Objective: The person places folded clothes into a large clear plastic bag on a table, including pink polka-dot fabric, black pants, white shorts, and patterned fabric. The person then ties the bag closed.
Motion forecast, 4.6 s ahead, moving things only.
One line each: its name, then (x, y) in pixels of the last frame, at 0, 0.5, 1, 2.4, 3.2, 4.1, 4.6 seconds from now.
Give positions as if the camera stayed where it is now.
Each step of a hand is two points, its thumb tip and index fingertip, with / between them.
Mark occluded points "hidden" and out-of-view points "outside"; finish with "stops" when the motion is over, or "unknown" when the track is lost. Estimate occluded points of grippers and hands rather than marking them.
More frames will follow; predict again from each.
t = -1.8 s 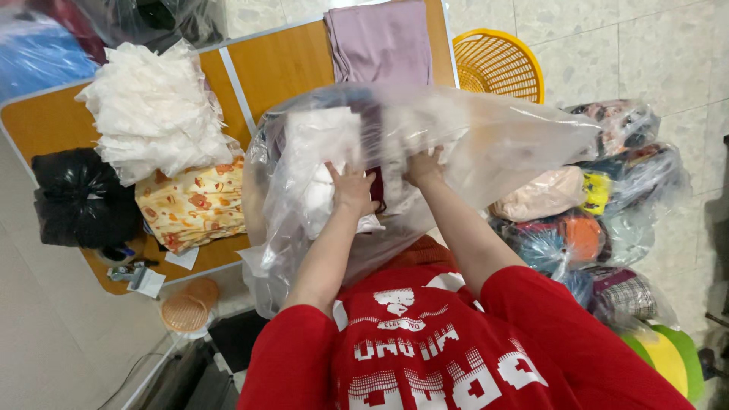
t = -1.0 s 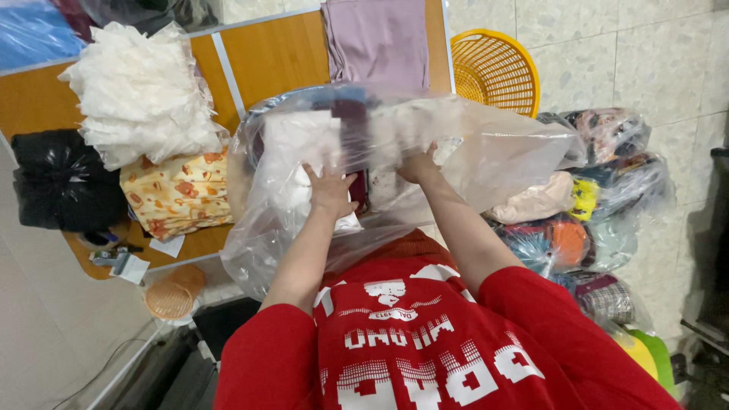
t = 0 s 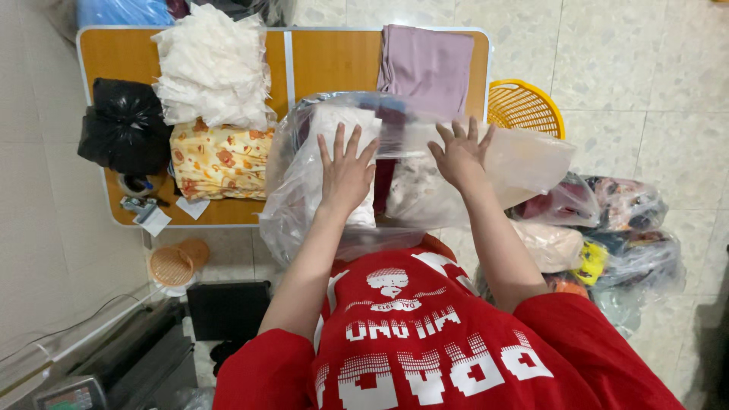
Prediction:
folded lilac satin fabric: (426, 68) (426, 68) (426, 68) (438, 74) (448, 195) (455, 228) (491, 150)
large clear plastic bag: (387, 171) (387, 171) (448, 167) (428, 184) stops
left hand: (373, 168)/(376, 141) (396, 183)/(393, 159) (451, 112)/(445, 95) (415, 89)/(408, 91) (449, 209)/(447, 213) (448, 228)/(445, 230) (460, 159)/(457, 153)
right hand: (431, 145)/(438, 124) (432, 145)/(454, 114) (486, 94)/(509, 89) (459, 105)/(465, 109) (482, 209)/(474, 211) (486, 236)/(487, 244) (539, 159)/(534, 159)

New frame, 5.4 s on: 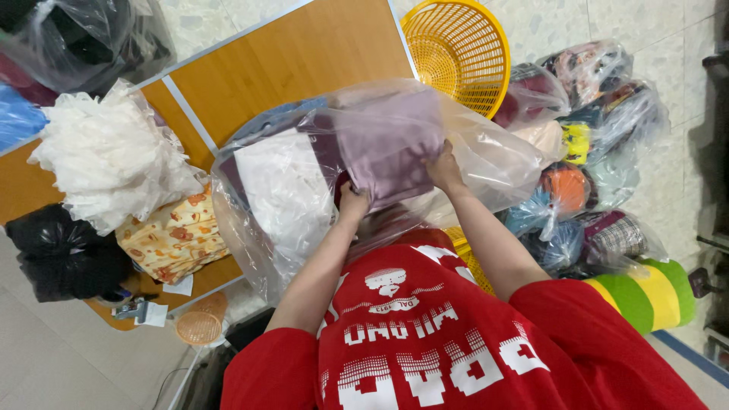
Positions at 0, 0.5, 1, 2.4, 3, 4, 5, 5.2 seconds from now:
folded lilac satin fabric: (391, 146) (385, 144) (373, 156) (350, 161) stops
folded white garment: (287, 194) (287, 194) (287, 194) (269, 200) (266, 203) (264, 196) (265, 181) (265, 182)
left hand: (365, 186)/(347, 179) (384, 206)/(368, 177) (315, 194)/(306, 170) (281, 203)/(285, 198) (249, 214)/(250, 196) (229, 209)/(196, 185) (305, 197)/(283, 173) (303, 196)/(282, 170)
right hand: (424, 160)/(447, 145) (379, 165)/(387, 124) (358, 186)/(359, 148) (311, 240)/(314, 202) (284, 247)/(273, 212) (289, 176)/(299, 160) (311, 176)/(312, 162) (312, 179)/(310, 162)

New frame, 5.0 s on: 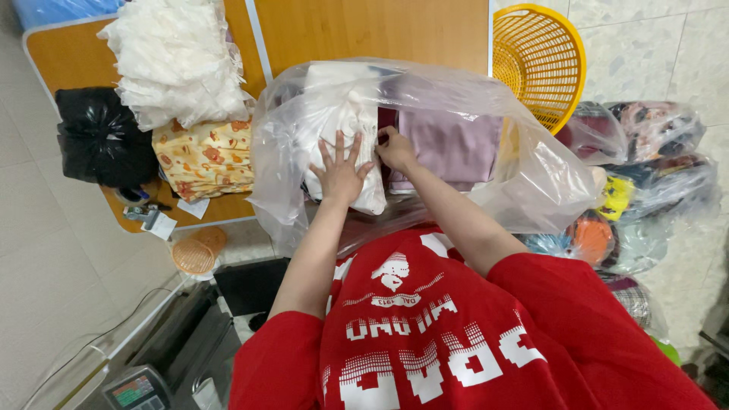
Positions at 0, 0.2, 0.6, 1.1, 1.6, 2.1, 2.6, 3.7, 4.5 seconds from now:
folded clothes stack with yellow bear print: (205, 157) (205, 157) (205, 157) (205, 157) (205, 157) (205, 157) (228, 153) (256, 148) (127, 172)
folded white garment: (342, 137) (342, 137) (335, 143) (290, 183) stops
left hand: (373, 164)/(359, 135) (370, 162)/(358, 132) (361, 170)/(349, 141) (365, 200)/(362, 171) (275, 203)/(255, 185) (236, 203)/(234, 195) (259, 178)/(250, 180) (238, 160)/(221, 162) (138, 211)/(98, 223)
right hand: (376, 148)/(381, 135) (378, 150)/(379, 134) (364, 178)/(358, 151) (344, 193)/(337, 164) (271, 181)/(250, 163) (266, 167)/(273, 158) (280, 145)/(278, 114) (301, 149)/(297, 116) (231, 148)/(229, 110)

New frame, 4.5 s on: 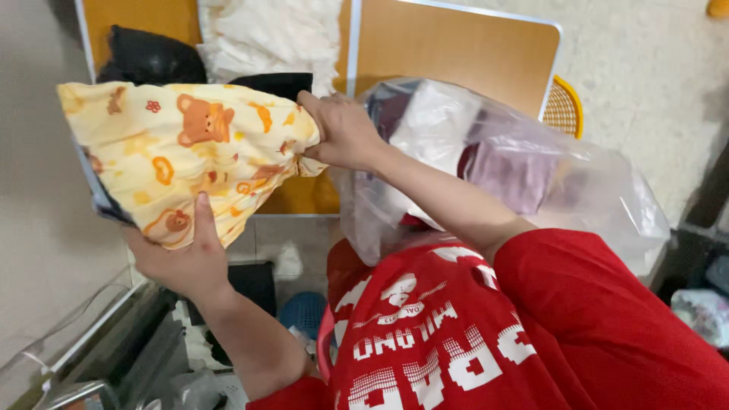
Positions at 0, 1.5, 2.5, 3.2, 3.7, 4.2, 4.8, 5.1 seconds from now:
folded clothes stack with yellow bear print: (188, 154) (406, 136) (393, 125) (391, 132) (397, 140) (398, 145) (400, 141) (395, 143)
left hand: (203, 197)/(160, 202) (403, 99)/(402, 79) (415, 131)/(400, 84) (402, 151)/(391, 116) (377, 104)/(351, 91) (364, 98)/(339, 88) (381, 127)/(377, 85) (385, 177)/(406, 109)
right hand: (298, 150)/(308, 115) (403, 181)/(402, 164) (384, 180)/(413, 165) (384, 199)/(406, 142) (416, 136)/(437, 124) (424, 143)/(429, 134) (383, 194)/(394, 122) (394, 202)/(400, 128)

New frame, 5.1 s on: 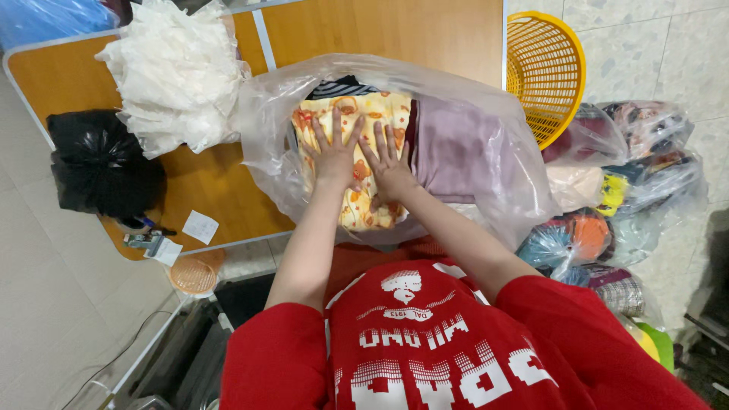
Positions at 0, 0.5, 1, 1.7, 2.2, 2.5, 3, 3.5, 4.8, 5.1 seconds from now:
folded clothes stack with yellow bear print: (355, 157) (352, 151) (354, 151) (336, 158) stops
clothes stack with white ruffled fabric: (177, 77) (177, 77) (177, 77) (177, 77) (177, 77) (177, 77) (177, 77) (177, 77) (253, 84) (259, 103)
large clear plastic bag: (399, 150) (399, 150) (416, 153) (407, 141) stops
left hand: (358, 189)/(362, 116) (354, 185)/(355, 114) (383, 207)/(372, 145) (393, 208)/(379, 163) (357, 224)/(348, 201) (272, 235)/(264, 225) (217, 192)/(203, 184) (181, 93)/(145, 87) (268, 120)/(230, 133) (269, 155)/(240, 164)
right hand: (373, 211)/(362, 135) (371, 205)/(356, 130) (420, 122)/(434, 73) (413, 148)/(417, 101) (375, 180)/(372, 138) (351, 197)/(342, 158) (300, 199)/(294, 187) (226, 112)/(220, 73) (287, 76)/(283, 34) (291, 91)/(286, 43)

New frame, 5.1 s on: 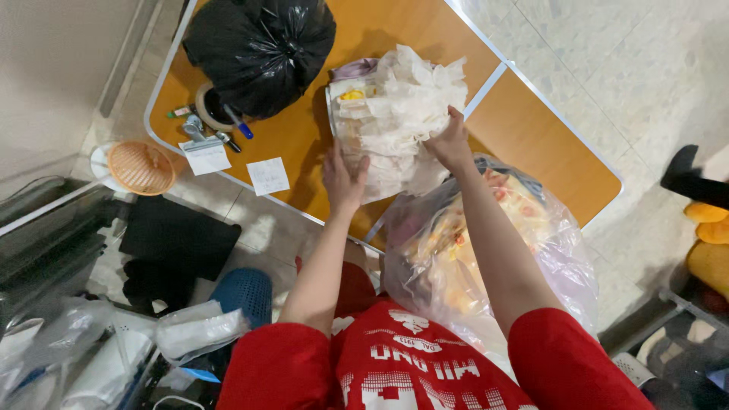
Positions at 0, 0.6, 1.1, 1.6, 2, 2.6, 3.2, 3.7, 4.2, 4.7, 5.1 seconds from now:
clothes stack with white ruffled fabric: (399, 123) (409, 129) (408, 128) (399, 116) (387, 112) (391, 110) (379, 117) (486, 150) (493, 309) (513, 264) (483, 249)
small white paper slip: (269, 177) (257, 149) (253, 149) (252, 132) stops
left hand: (366, 163)/(332, 142) (299, 168)/(269, 151) (290, 161)/(271, 152) (291, 138)/(303, 143) (371, 134)/(329, 112) (370, 125)/(340, 109) (350, 128)/(357, 125) (391, 183)/(398, 154) (482, 305)/(468, 296) (483, 248)/(478, 237) (455, 237)/(444, 209)
right hand: (424, 138)/(453, 109) (431, 143)/(467, 114) (430, 141)/(466, 112) (424, 132)/(463, 102) (425, 127)/(465, 109) (414, 125)/(417, 111) (399, 114)/(392, 111) (521, 205)/(524, 150) (501, 304)/(480, 290) (527, 283)/(524, 276) (486, 270)/(484, 266)

